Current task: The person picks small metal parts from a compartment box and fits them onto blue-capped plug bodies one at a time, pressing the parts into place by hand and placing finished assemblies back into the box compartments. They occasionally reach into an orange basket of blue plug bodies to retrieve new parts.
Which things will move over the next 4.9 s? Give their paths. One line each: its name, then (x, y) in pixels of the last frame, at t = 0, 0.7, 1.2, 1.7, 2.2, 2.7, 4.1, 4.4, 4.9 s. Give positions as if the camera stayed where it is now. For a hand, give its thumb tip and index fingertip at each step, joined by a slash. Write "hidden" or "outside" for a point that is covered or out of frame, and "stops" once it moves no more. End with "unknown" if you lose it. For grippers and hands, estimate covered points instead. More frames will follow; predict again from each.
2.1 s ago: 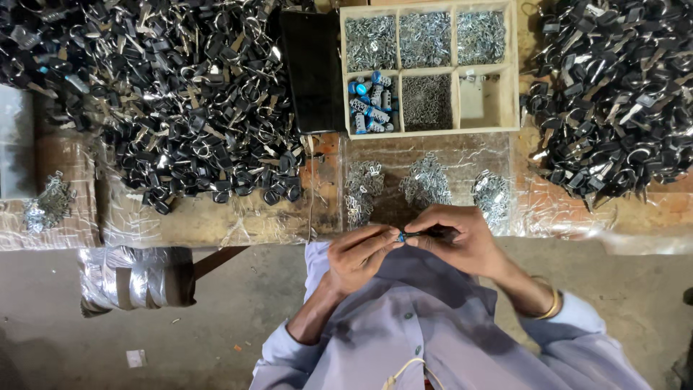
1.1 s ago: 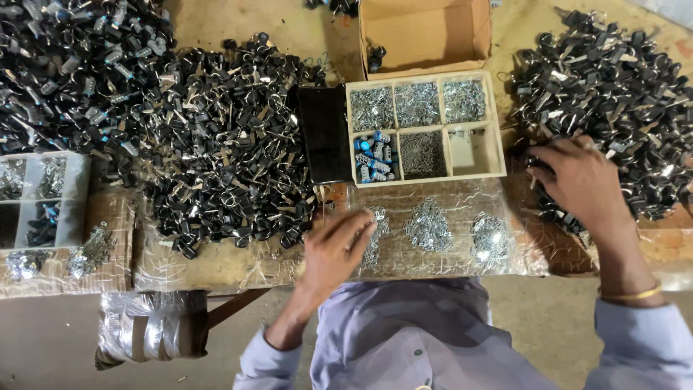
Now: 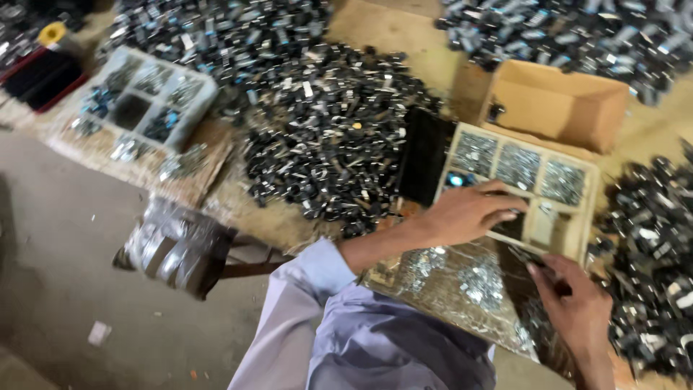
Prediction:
blue-capped lock plug: hidden (507, 207) (504, 193) (497, 199) (499, 199) (497, 199) (496, 204) stops
left hand: (510, 220)/(525, 210) (508, 213)/(516, 197) (496, 202)/(501, 188) (494, 207)/(496, 191) (498, 208)/(498, 192) (496, 206)/(498, 192) (496, 210)/(496, 197) stops
right hand: (535, 270)/(548, 266) (510, 226)/(526, 223) (516, 205)/(525, 203) (512, 201)/(508, 193) (512, 200)/(508, 195) (511, 205)/(511, 194) (509, 210)/(508, 201) stops

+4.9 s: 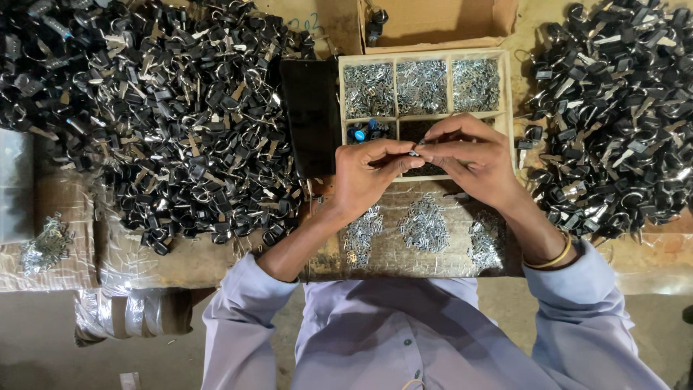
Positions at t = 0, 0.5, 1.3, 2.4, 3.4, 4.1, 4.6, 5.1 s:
blue-capped lock plug: (415, 152) (416, 149) (419, 146) (417, 151) (420, 146) (420, 147) (421, 156) (389, 264)
left hand: (412, 157)/(412, 144) (415, 159)/(412, 143) (410, 156)/(410, 141) (412, 160)/(408, 145) (411, 158)/(407, 146) (412, 159)/(409, 148) (411, 169)/(407, 160) (382, 276)/(375, 265)
right hand: (428, 155)/(423, 149) (431, 145)/(427, 137) (431, 149)/(434, 137) (429, 149)/(420, 141) (437, 141)/(433, 134) (438, 145)/(429, 131) (475, 218)/(478, 200) (455, 296)/(467, 271)

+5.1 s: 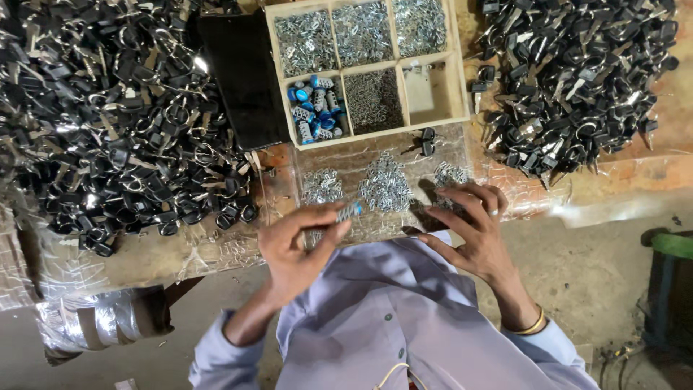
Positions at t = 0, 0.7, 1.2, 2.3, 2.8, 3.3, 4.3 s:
blue-capped lock plug: (348, 212) (372, 245) (377, 239) (379, 241) (372, 239) (374, 239) (338, 246)
left hand: (342, 225)/(333, 215) (369, 256)/(365, 240) (374, 249)/(367, 239) (375, 252)/(368, 241) (371, 251)/(363, 239) (373, 251)/(365, 238) (340, 257)/(329, 251)
right hand: (422, 238)/(431, 212) (429, 240)/(429, 227) (404, 240)/(403, 234) (418, 239)/(427, 215) (408, 258)/(406, 249) (396, 241)/(392, 234) (350, 234)/(347, 208)

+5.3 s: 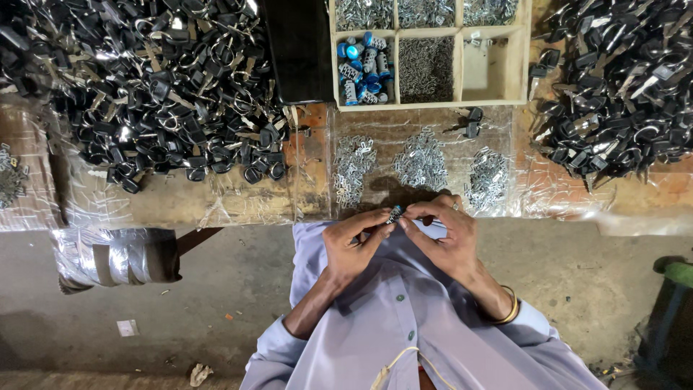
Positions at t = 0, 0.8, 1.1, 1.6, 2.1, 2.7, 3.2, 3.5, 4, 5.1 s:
blue-capped lock plug: (394, 214) (394, 217) (394, 215) (399, 213) (382, 216) (380, 215) (384, 216) (381, 212) (382, 210) (388, 220)
left hand: (389, 226)/(385, 213) (390, 229)/(385, 215) (391, 228)/(386, 213) (387, 228)/(388, 216) (378, 229)/(371, 218) (378, 228)/(371, 216) (380, 229)/(373, 217) (378, 226)/(370, 212) (379, 224)/(372, 210) (385, 233)/(377, 221)
right hand: (404, 223)/(412, 208) (448, 238)/(437, 221) (429, 227)/(427, 215) (405, 226)/(411, 217) (398, 227)/(408, 193) (408, 233)/(415, 203) (415, 229)/(416, 218) (416, 211)/(417, 202) (408, 220)/(403, 209) (413, 231)/(415, 211)

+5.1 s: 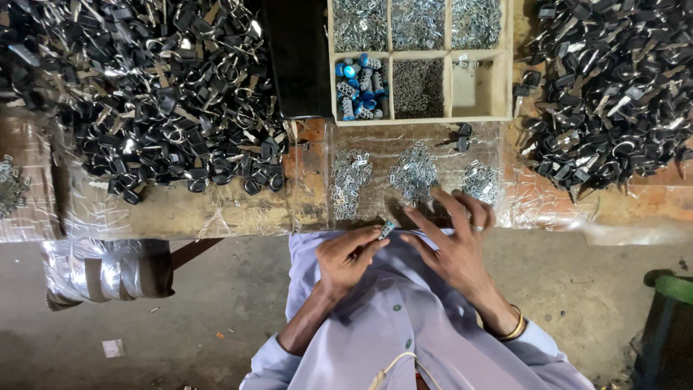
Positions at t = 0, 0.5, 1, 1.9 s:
black-headed key set: (462, 136) (462, 136) (462, 136) (436, 216)
right hand: (409, 239)/(412, 220) (398, 235)/(396, 226) (393, 244)/(400, 220) (429, 221)/(430, 207)

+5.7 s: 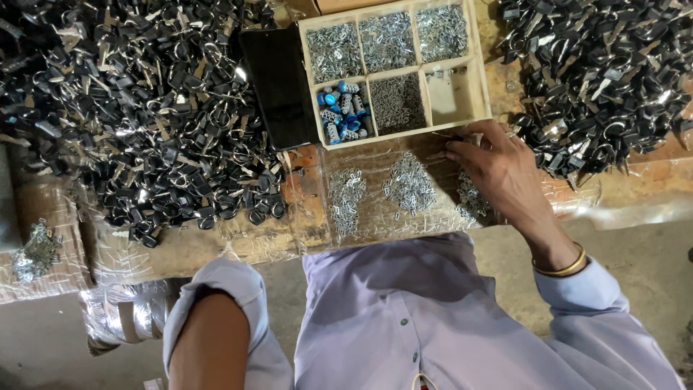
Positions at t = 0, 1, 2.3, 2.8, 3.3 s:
black-headed key set: (463, 138) (450, 143) (450, 143) (450, 143) hidden
left hand: outside (341, 116)/(328, 104) (379, 97)/(374, 79) stops
right hand: (452, 158)/(453, 145) (391, 104)/(392, 95) (395, 79)/(387, 74) (394, 81)/(384, 73) (392, 84)/(384, 77)

